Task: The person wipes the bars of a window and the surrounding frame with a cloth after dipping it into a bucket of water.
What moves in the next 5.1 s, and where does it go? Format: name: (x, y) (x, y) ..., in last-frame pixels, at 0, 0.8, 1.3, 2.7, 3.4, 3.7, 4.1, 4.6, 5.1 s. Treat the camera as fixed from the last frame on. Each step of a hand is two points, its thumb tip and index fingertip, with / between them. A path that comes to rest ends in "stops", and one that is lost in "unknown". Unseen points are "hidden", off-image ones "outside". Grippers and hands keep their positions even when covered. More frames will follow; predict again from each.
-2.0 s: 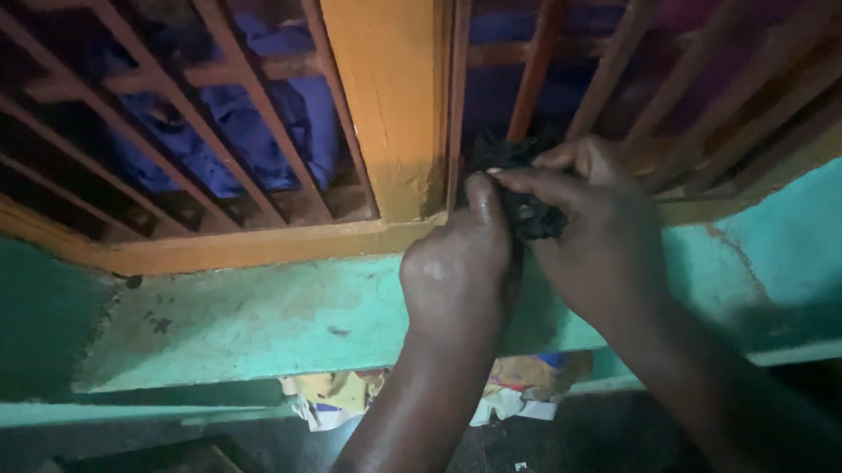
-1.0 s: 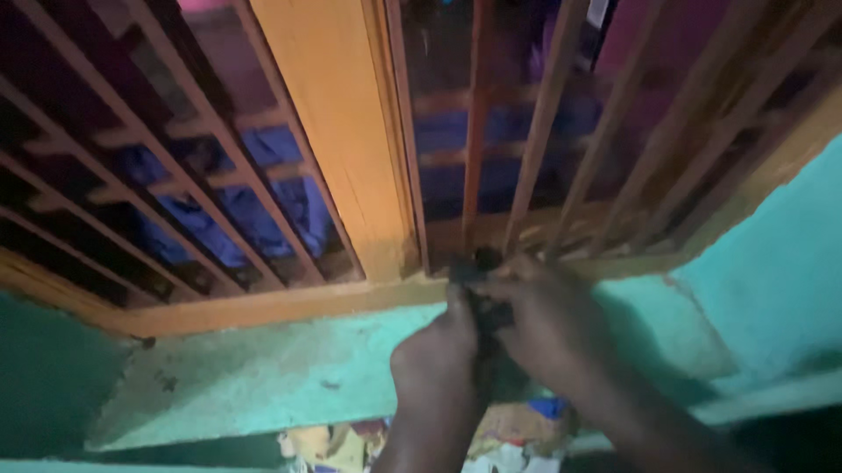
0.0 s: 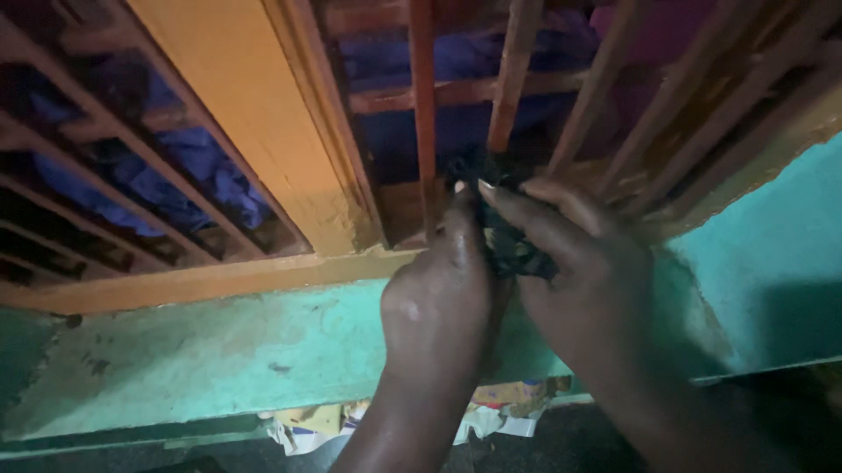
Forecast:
dark cloth: (507, 223) (518, 126) (507, 16) hidden outside hidden hidden hidden hidden
left hand: (488, 259)/(453, 195) (541, 235)/(422, 47) (474, 112)/outside unknown
right hand: (523, 253)/(493, 186) (562, 211)/(519, 47) (492, 107)/outside unknown

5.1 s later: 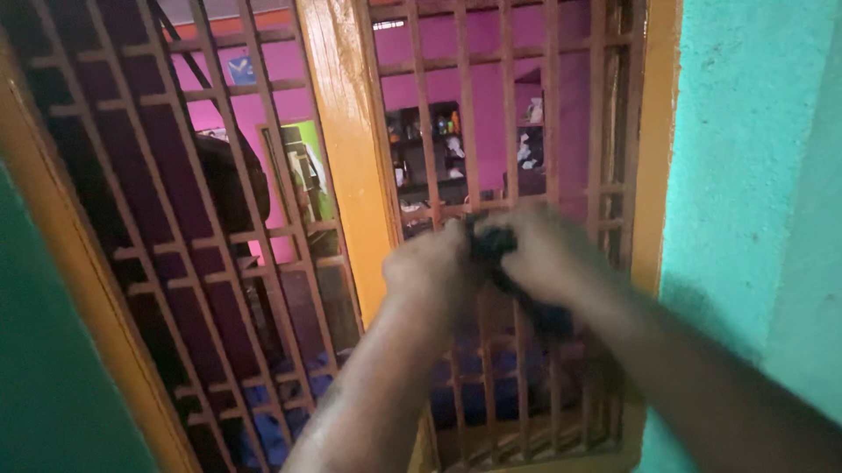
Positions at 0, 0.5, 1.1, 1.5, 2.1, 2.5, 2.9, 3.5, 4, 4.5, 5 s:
dark cloth: (492, 247) (469, 157) (467, 214) (460, 103) (474, 127) (480, 179) outside (460, 35) (455, 50) (505, 100) (501, 169)
left hand: (479, 258)/(456, 244) (451, 173)/(429, 134) (455, 236)/(438, 214) (454, 133)/(416, 94) (459, 145)/(436, 117) (472, 209)/(455, 177) (464, 18)/outside (448, 71)/(414, 15) (441, 71)/(416, 13) (459, 137)/(436, 96) (455, 193)/(436, 176)
right hand: (506, 257)/(475, 235) (482, 164)/(456, 127) (488, 226)/(459, 207) (468, 106)/(444, 80) (486, 133)/(470, 121) (503, 179)/(478, 171) outside (458, 29)/(442, 2) (470, 47)/(445, 25) (481, 65)/(467, 48) (462, 172)/(457, 149)

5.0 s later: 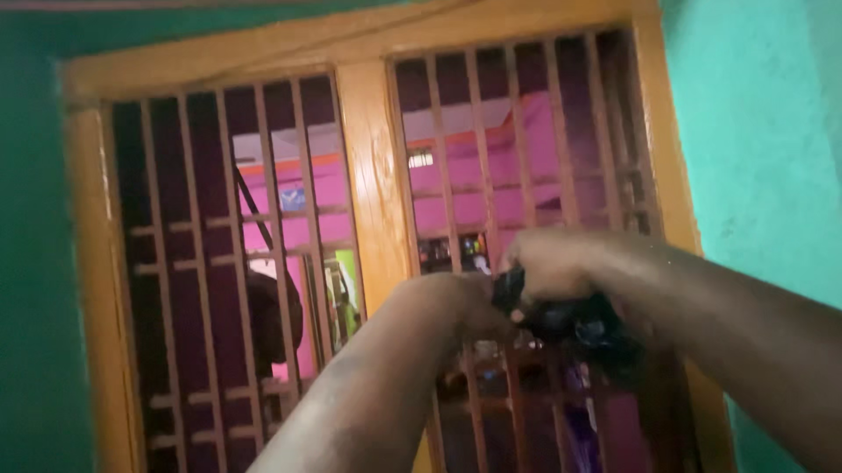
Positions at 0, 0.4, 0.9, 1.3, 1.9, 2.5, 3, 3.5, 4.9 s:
dark cloth: (559, 319) (488, 147) (498, 198) (491, 233) (527, 173) (563, 213) (581, 255) (574, 260) (572, 299)
left hand: (514, 342)/(494, 324) (477, 178)/(452, 143) (483, 212)/(456, 180) (487, 266)/(465, 236) (509, 197)/(473, 155) (537, 218)/(519, 184) (545, 257)/(527, 214) (539, 258)/(529, 231) (541, 311)/(518, 280)
right hand: (520, 322)/(512, 299) (494, 148)/(472, 126) (489, 186)/(474, 165) (493, 229)/(478, 216) (521, 165)/(503, 148) (563, 193)/(548, 185) (561, 222)/(556, 209) (576, 233)/(555, 221) (570, 284)/(558, 278)

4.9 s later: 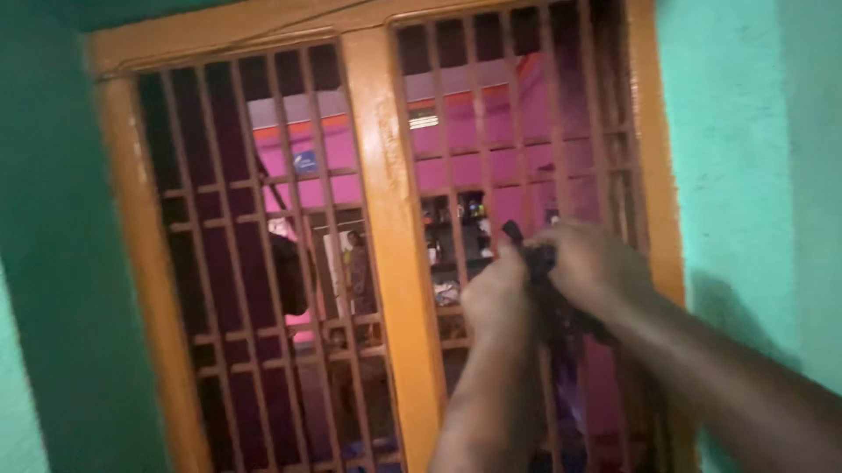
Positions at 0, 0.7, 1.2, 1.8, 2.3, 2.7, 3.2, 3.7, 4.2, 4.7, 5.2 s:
dark cloth: (542, 267) (507, 262) (526, 273) (546, 296) (526, 271) (517, 280) (518, 286) (513, 323) (512, 323) (510, 351) (527, 428)
left hand: (517, 277)/(499, 252) (488, 260)/(472, 239) (512, 286)/(492, 259) (530, 306)/(505, 281) (519, 286)/(488, 254) (501, 299)/(489, 254) (494, 289)/(491, 269) (507, 326)/(492, 298) (501, 329)/(486, 302) (510, 378)/(488, 340) (521, 433)/(508, 411)
right hand: (540, 255)/(531, 250) (510, 258)/(500, 234) (533, 270)/(516, 252) (541, 302)/(519, 268) (543, 283)/(515, 236) (525, 277)/(514, 253) (531, 281)/(510, 261) (526, 317)/(508, 297) (531, 315)/(501, 293) (529, 355)/(507, 335) (539, 420)/(521, 404)

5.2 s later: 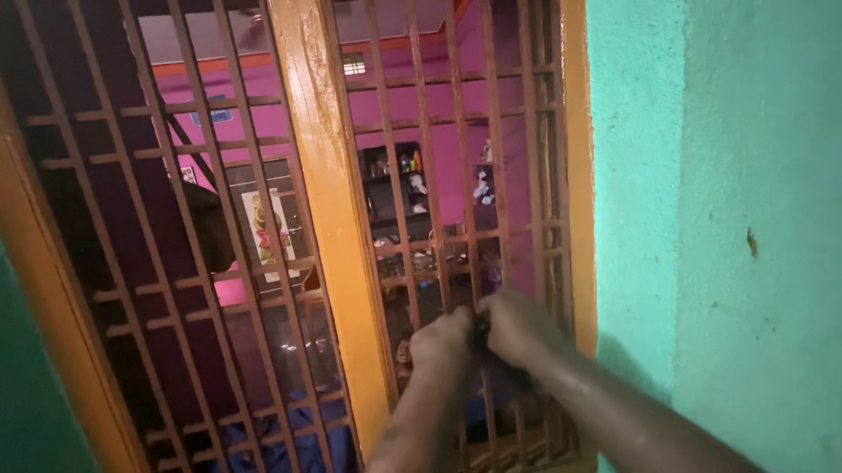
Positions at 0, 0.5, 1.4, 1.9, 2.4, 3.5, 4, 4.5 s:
dark cloth: (482, 334) (483, 311) (492, 348) (488, 323) (487, 317) (500, 316) (508, 277) (521, 342)
left hand: (476, 338)/(464, 320) (467, 320)/(453, 286) (484, 338)/(475, 341) (471, 329)/(469, 323) (477, 332)/(469, 317) (485, 326)/(477, 317) (489, 272)/(478, 295) (504, 355)/(496, 337)
right hand: (493, 326)/(478, 314) (497, 310)/(479, 286) (505, 345)/(493, 325) (499, 317)/(486, 308) (494, 314)/(484, 304) (514, 312)/(500, 304) (519, 274)/(512, 265) (531, 336)/(516, 326)

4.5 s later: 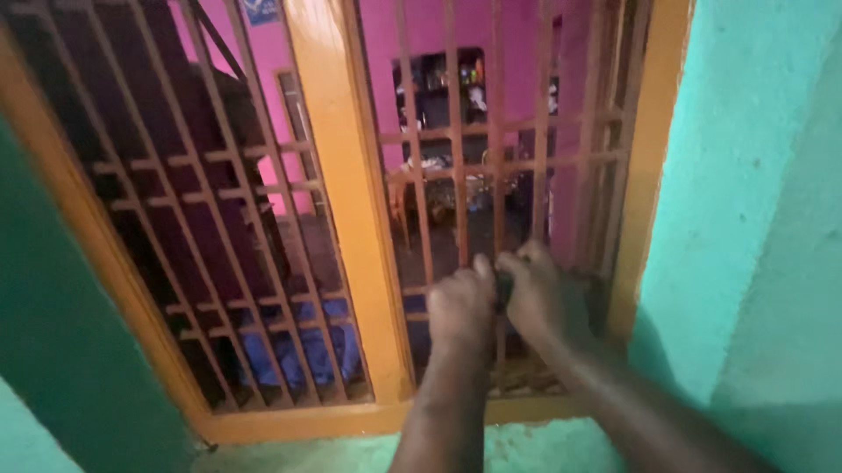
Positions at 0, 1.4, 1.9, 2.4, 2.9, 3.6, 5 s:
dark cloth: (503, 286) (514, 342) (461, 288) (463, 319) (489, 386) (477, 371) (508, 339)
left hand: (482, 297)/(476, 277) (502, 370)/(488, 327) (454, 319)/(432, 271) (453, 350)/(440, 315) (476, 403)/(463, 376) (482, 394)/(455, 358) (520, 378)/(492, 336)
right hand: (513, 283)/(498, 269) (531, 343)/(509, 322) (485, 293)/(457, 264) (482, 322)/(463, 304) (491, 377)/(481, 367) (492, 374)/(471, 356) (524, 340)/(508, 322)

